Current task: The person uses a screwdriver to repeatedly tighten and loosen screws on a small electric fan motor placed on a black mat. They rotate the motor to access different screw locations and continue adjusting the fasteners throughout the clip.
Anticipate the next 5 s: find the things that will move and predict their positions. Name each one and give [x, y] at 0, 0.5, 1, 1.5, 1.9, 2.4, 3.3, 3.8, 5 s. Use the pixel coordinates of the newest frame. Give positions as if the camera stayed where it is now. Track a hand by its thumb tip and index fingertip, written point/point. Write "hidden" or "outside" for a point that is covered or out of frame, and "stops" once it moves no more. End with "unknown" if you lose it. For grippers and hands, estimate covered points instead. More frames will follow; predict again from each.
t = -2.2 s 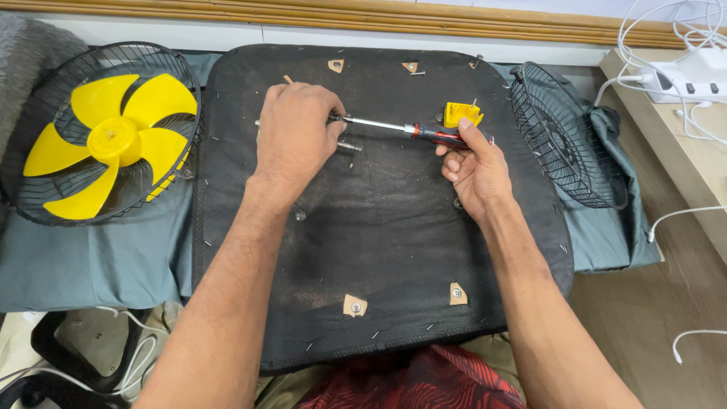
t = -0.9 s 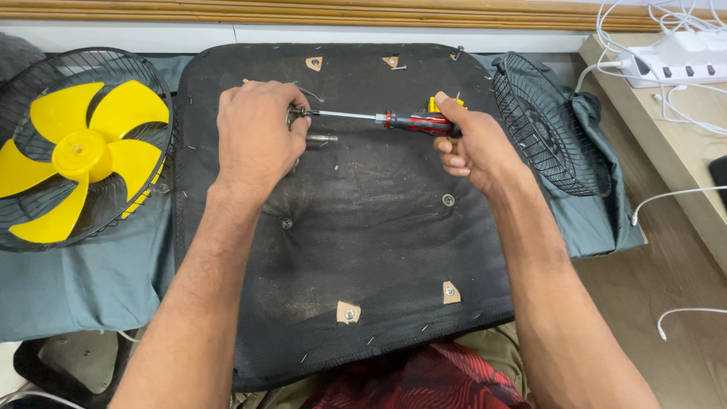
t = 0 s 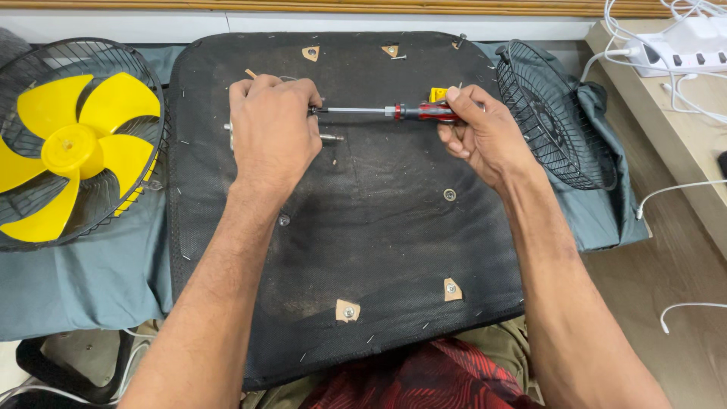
red and black screwdriver: [398, 111] [396, 117] [388, 113] [383, 108] [385, 134] [387, 135] [383, 132] [384, 140] [388, 142]
small metal fan motor: [278, 127] [275, 127] [268, 123] [265, 123] [265, 133] [269, 131] [263, 126] [265, 127] [269, 127]
left hand: [315, 115]/[313, 106] [310, 121]/[308, 101] [299, 112]/[298, 100] [291, 105]/[290, 96] [293, 111]/[294, 103] [299, 110]/[299, 98] [292, 107]/[297, 95] [296, 107]/[301, 96] [301, 112]/[302, 108]
right hand: [455, 88]/[453, 108] [459, 85]/[448, 123] [448, 87]/[436, 119] [443, 91]/[437, 107] [420, 139]/[419, 145] [406, 155]/[404, 159] [404, 146]/[411, 140] [402, 142]/[397, 156] [399, 139]/[394, 167]

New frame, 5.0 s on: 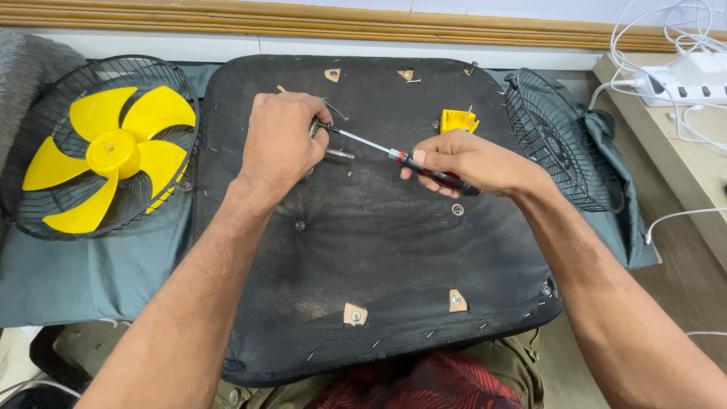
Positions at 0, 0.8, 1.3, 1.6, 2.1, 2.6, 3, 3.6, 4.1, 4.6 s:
red and black screwdriver: [401, 157] [399, 154] [402, 162] [411, 149] [404, 136] [408, 124] [407, 133] [404, 135] [410, 122] [402, 135]
left hand: [322, 128]/[323, 124] [319, 125]/[321, 120] [322, 133]/[325, 128] [329, 134]/[332, 129] [319, 119]/[319, 107] stops
right hand: [411, 154]/[406, 181] [413, 174]/[408, 160] [422, 137]/[414, 174] [458, 128]/[450, 159] [446, 151]/[448, 139] [480, 95]/[458, 136] [457, 139]/[453, 129] [474, 111]/[448, 150] [457, 138]/[466, 115] [469, 123]/[447, 145]

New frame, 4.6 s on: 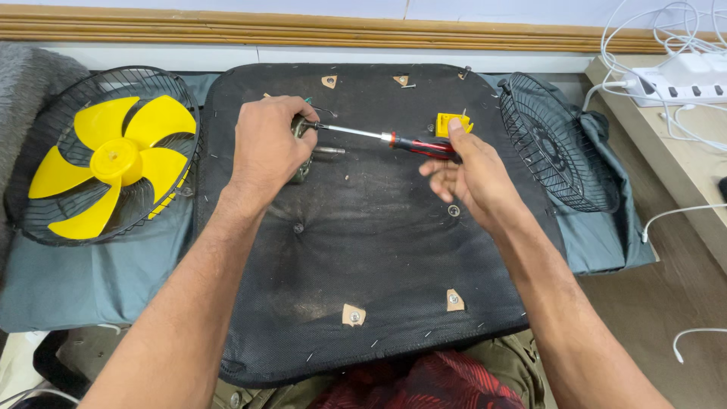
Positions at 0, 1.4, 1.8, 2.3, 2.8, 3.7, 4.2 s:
red and black screwdriver: [393, 140] [453, 208] [428, 213] [421, 214] [421, 214] [408, 225] [424, 239]
small metal fan motor: [284, 145] [363, 147] [400, 141] [402, 149] [402, 151] [341, 114] [354, 114]
left hand: [309, 128]/[310, 117] [347, 99]/[349, 100] [398, 112]/[383, 93] [385, 137]/[369, 122] [381, 137]/[361, 137] [340, 88]/[323, 100] [379, 129]/[362, 134]
right hand: [457, 126]/[438, 148] [431, 129]/[423, 154] [419, 148]/[417, 155] [410, 165]/[424, 162] [400, 170]/[425, 159] [421, 156]/[406, 162] [423, 158]/[402, 173]

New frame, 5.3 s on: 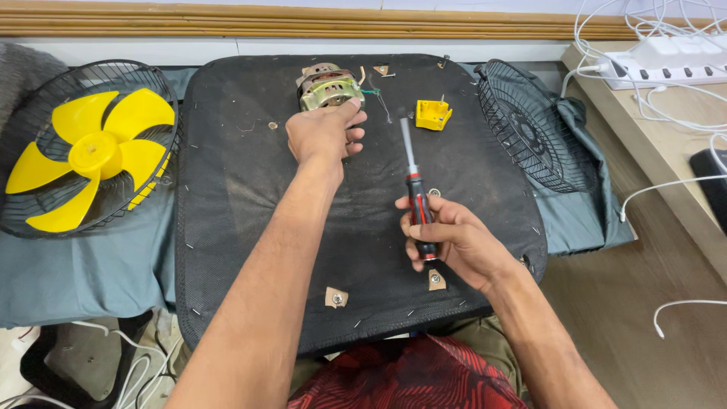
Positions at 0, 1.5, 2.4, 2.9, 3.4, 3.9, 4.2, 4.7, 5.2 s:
red and black screwdriver: [413, 180] [395, 182] [393, 182] [402, 174] [406, 158] [380, 150] [384, 153] [385, 154] [382, 147]
small metal fan motor: [329, 92] [331, 97] [330, 97] [333, 94] [336, 96] [317, 88] stops
left hand: [353, 102]/[355, 111] [352, 111]/[355, 121] [353, 112]/[356, 120] [351, 109]/[343, 110] [349, 120]/[353, 68] [328, 107]/[337, 66] [327, 112]/[338, 66] [327, 114]/[337, 70] [327, 111]/[333, 65]
right hand: [412, 227]/[399, 207] [408, 198]/[394, 214] [402, 198]/[390, 212] [405, 205]/[404, 203] [426, 176]/[401, 179] [393, 159]/[377, 180] [389, 167]/[382, 184] [386, 173]/[385, 169] [405, 159]/[374, 166]

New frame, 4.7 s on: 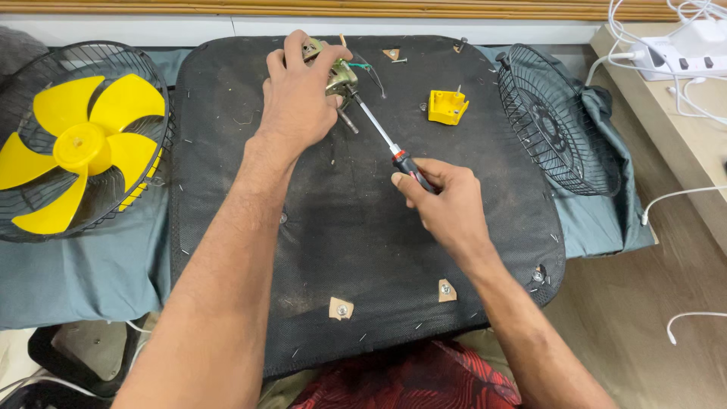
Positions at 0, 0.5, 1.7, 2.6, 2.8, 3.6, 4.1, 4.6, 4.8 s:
red and black screwdriver: [400, 157] [398, 150] [405, 154] [399, 158] [405, 148] [412, 149] [412, 138] [407, 128] [407, 128]
small metal fan motor: [325, 76] [323, 74] [325, 84] [324, 82] [323, 81] [323, 90] [317, 91] stops
left hand: [336, 107]/[348, 58] [336, 104]/[344, 52] [334, 109]/[349, 58] [328, 105]/[346, 59] [327, 104]/[347, 57] [345, 109]/[358, 91] [353, 101]/[360, 95] [335, 90]/[349, 79] [338, 91]/[349, 85]
right hand: [400, 179]/[399, 172] [423, 165]/[388, 171] [416, 185]/[429, 167] [414, 177]/[426, 182] [420, 175]/[436, 168] [460, 168]/[434, 166] [450, 152]/[442, 161] [417, 161]/[427, 134] [425, 168]/[435, 136]

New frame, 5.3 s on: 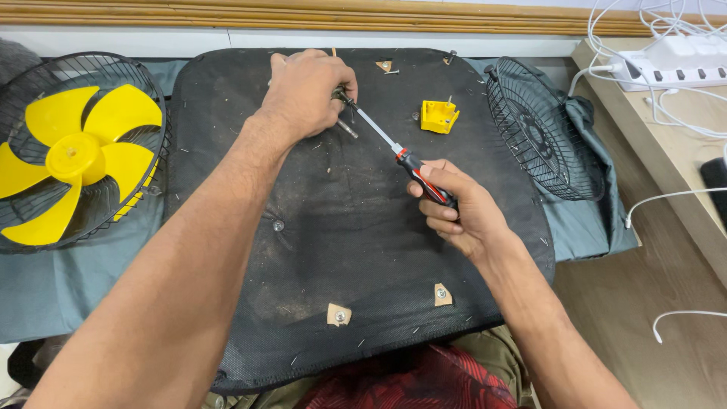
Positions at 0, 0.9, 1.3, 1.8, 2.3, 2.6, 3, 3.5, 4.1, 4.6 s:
red and black screwdriver: [402, 155] [404, 152] [411, 144] [404, 151] [404, 154] [412, 144] [410, 143] [414, 139] [428, 131] [434, 133]
small metal fan motor: [317, 99] [315, 102] [312, 103] [314, 103] [313, 105] [317, 102] [311, 103] [312, 102] [312, 107] [341, 117]
left hand: [337, 107]/[347, 103] [343, 101]/[349, 99] [339, 103]/[347, 102] [338, 101]/[348, 94] [337, 99]/[347, 96] [343, 103]/[349, 92] [346, 101]/[346, 93] [338, 94]/[347, 90] [342, 119]/[346, 111] [331, 75]/[326, 66]
right hand: [430, 171]/[422, 171] [425, 170]/[429, 171] [423, 167]/[437, 145] [428, 170]/[428, 166] [412, 175]/[424, 153] [453, 144]/[438, 173] [436, 177]/[435, 151] [439, 161]/[443, 146] [482, 138]/[462, 154] [485, 146]/[474, 155]

